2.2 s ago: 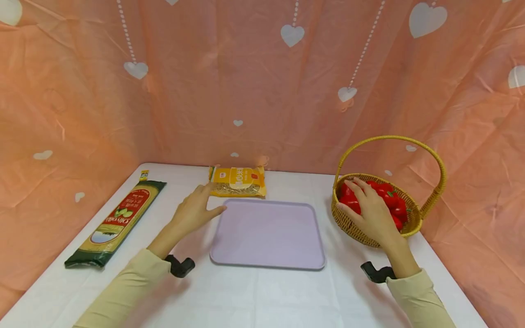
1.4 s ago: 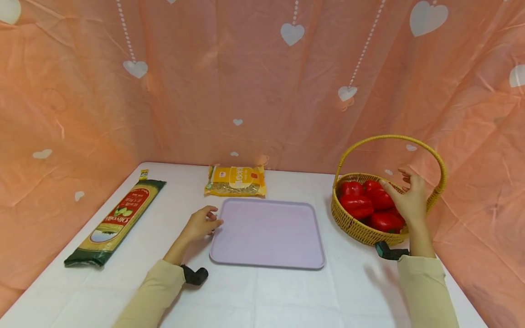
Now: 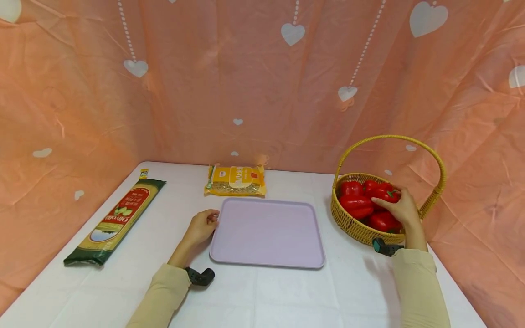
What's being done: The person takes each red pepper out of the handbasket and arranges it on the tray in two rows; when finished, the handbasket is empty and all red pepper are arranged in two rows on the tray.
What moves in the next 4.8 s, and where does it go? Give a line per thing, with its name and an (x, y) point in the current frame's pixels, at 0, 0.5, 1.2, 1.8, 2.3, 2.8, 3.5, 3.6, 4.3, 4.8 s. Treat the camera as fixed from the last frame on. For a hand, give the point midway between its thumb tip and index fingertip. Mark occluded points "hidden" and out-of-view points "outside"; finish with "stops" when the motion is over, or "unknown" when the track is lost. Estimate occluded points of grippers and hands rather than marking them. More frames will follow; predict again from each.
red bell pepper: (385, 195) (386, 193) (377, 181) (331, 174) (293, 180) (268, 190) (248, 198) (246, 198) (241, 200) (238, 198)
right hand: (382, 191) (383, 189) (381, 173) (334, 167) (291, 174) (264, 184) (245, 191) (244, 192) (238, 196) (237, 197)

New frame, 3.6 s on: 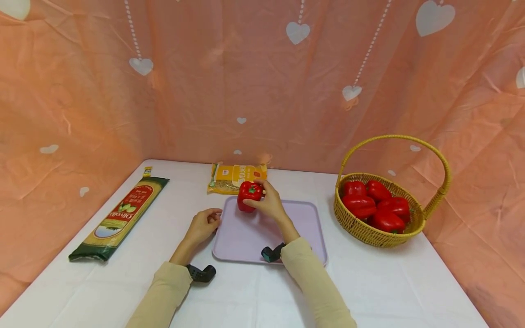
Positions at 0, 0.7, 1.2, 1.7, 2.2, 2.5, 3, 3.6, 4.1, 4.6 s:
red bell pepper: (249, 196) (244, 198) (241, 197) stops
right hand: (247, 190) (241, 195) (240, 195) (236, 194) (237, 192) (243, 189) (264, 181) (324, 170) (367, 166) (378, 163)

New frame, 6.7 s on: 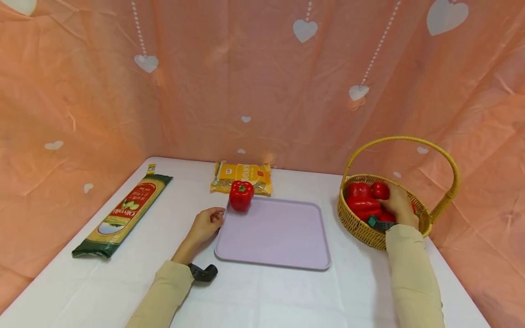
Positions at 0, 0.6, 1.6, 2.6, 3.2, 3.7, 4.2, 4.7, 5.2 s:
red bell pepper: (380, 190) (382, 189) (378, 175) (320, 178) (287, 188) (277, 195) (274, 197) stops
right hand: (375, 192) (381, 188) (384, 171) (322, 179) (288, 188) (277, 194) stops

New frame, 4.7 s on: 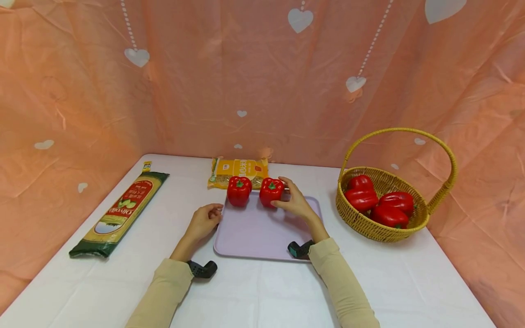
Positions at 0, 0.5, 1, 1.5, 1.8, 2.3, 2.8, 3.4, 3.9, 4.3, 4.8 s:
right hand: (273, 190) (275, 188) (297, 177) (344, 166) (362, 158) (370, 156) (371, 163) (366, 171) (361, 175) (363, 178) (365, 177)

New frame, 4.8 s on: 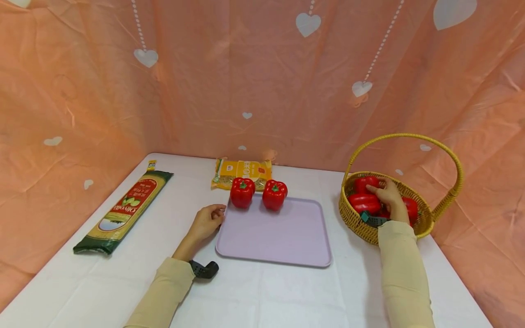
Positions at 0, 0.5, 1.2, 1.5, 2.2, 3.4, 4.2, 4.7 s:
red bell pepper: (366, 186) (373, 177) (373, 170) (367, 173) (333, 181) (310, 200) stops
right hand: (369, 181) (378, 171) (378, 166) (371, 170) (336, 181) (311, 198) stops

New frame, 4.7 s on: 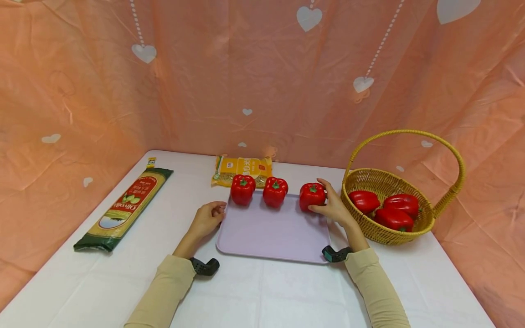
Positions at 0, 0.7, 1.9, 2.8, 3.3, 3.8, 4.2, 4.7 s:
right hand: (310, 193) (311, 190) (382, 167) (405, 170) (403, 179) (399, 190) (393, 197) (389, 197)

